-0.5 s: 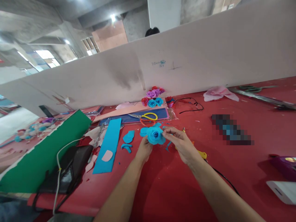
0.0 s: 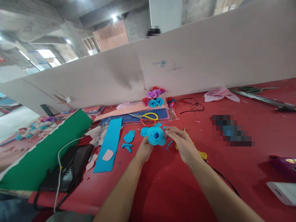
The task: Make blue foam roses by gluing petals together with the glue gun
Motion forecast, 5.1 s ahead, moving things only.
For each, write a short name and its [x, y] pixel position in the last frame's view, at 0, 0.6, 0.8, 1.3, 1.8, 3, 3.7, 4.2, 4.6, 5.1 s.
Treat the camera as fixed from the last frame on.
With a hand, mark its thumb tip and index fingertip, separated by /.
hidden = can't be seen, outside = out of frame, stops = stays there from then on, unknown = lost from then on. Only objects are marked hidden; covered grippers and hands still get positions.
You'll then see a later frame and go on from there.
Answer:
blue foam rose: [156, 136] [159, 139] [158, 138] [158, 135] [161, 145] [155, 133] [153, 130] stops
left hand: [159, 138]/[161, 137] [162, 142]/[166, 140] [160, 142]/[162, 139] [161, 139]/[163, 135] [162, 142]/[165, 143] [157, 139]/[158, 135] [156, 138]/[157, 133] [156, 136]/[157, 134] [156, 136]/[158, 138] [155, 136]/[158, 139]
right hand: [167, 131]/[166, 136] [169, 127]/[165, 133] [169, 128]/[168, 133] [161, 143]/[160, 145] [161, 143]/[161, 146] [158, 141]/[154, 144] [159, 142]/[155, 146] [158, 142]/[154, 144] [158, 142]/[153, 142] [158, 142]/[152, 141]

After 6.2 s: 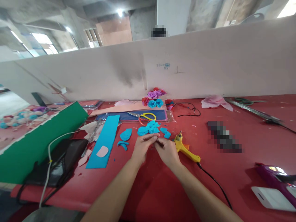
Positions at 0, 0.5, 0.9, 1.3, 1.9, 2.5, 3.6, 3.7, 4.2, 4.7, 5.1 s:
blue foam rose: [153, 128] [155, 130] [155, 140] [137, 126] [125, 124] [154, 134] [157, 135] [156, 135] [148, 134] stops
left hand: [157, 137]/[159, 134] [157, 138]/[160, 138] [152, 138]/[155, 139] [134, 131]/[135, 136] [126, 127]/[128, 128] [156, 140]/[158, 143] [147, 141]/[148, 137] [144, 139]/[145, 136] [151, 141]/[152, 139] stops
right hand: [155, 141]/[152, 146] [157, 143]/[152, 145] [161, 143]/[154, 142] [154, 144]/[148, 142] [148, 151]/[143, 149] [154, 142]/[153, 145] [154, 142]/[151, 139] [153, 142]/[151, 140] [150, 145]/[147, 146] [147, 146]/[145, 147] [148, 146]/[147, 149]

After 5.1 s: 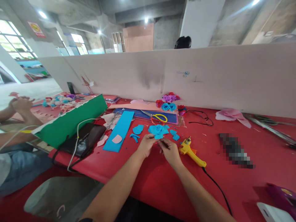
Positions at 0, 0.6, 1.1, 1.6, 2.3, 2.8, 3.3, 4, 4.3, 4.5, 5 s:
blue foam rose: [159, 131] [159, 138] [159, 137] [157, 134] [155, 131] [154, 131] [153, 132] [152, 130] [152, 130] [151, 130] [155, 134]
left hand: [161, 137]/[163, 137] [163, 142]/[163, 140] [163, 143]/[162, 138] [160, 138]/[161, 137] [154, 136]/[155, 136] [153, 137]/[155, 138] [152, 136]/[154, 136] [152, 134]/[152, 135] [154, 132]/[154, 134] [154, 132]/[154, 136] [156, 135]/[155, 137]
right hand: [159, 141]/[157, 144] [163, 145]/[158, 145] [163, 146]/[157, 147] [161, 143]/[157, 142] [164, 139]/[159, 137] [165, 138]/[161, 136] [160, 142]/[153, 140] [158, 147]/[153, 134] [158, 149]/[156, 133] [161, 146]/[160, 131] [162, 142]/[161, 139]

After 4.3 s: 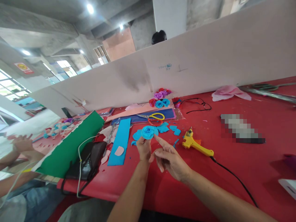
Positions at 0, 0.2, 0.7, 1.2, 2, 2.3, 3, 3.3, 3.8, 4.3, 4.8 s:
blue foam rose: [149, 133] [148, 133] [152, 136] [153, 137] [153, 136] [154, 135] [153, 136] [155, 137] [158, 138] [147, 131] [140, 134]
left hand: [152, 135]/[152, 137] [151, 134]/[152, 138] [153, 137]/[154, 139] [152, 139]/[153, 141] [152, 141]/[153, 142] unknown
right hand: [156, 152]/[152, 135] [158, 149]/[155, 133] [160, 144]/[158, 140] [160, 144]/[160, 143] [167, 134]/[157, 144] [168, 133]/[157, 144] [166, 137]/[163, 142] [167, 135]/[164, 137] [170, 131]/[166, 134] [162, 138]/[160, 139] [159, 144]/[156, 146]

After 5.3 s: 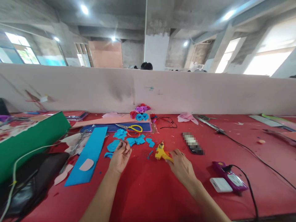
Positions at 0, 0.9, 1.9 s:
blue foam rose: [114, 146] [116, 147] [110, 169]
left hand: [126, 142]/[126, 143] [128, 144]/[129, 145] [110, 177]/[115, 182]
right hand: [168, 159]/[167, 156] [171, 183]/[167, 169] [168, 188]/[167, 180]

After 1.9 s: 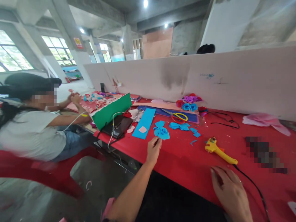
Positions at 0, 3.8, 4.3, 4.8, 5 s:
blue foam rose: [162, 134] hidden [149, 156] [153, 142] [155, 137]
large pale pink sheet: [134, 113] hidden [186, 139] [186, 152] [184, 154]

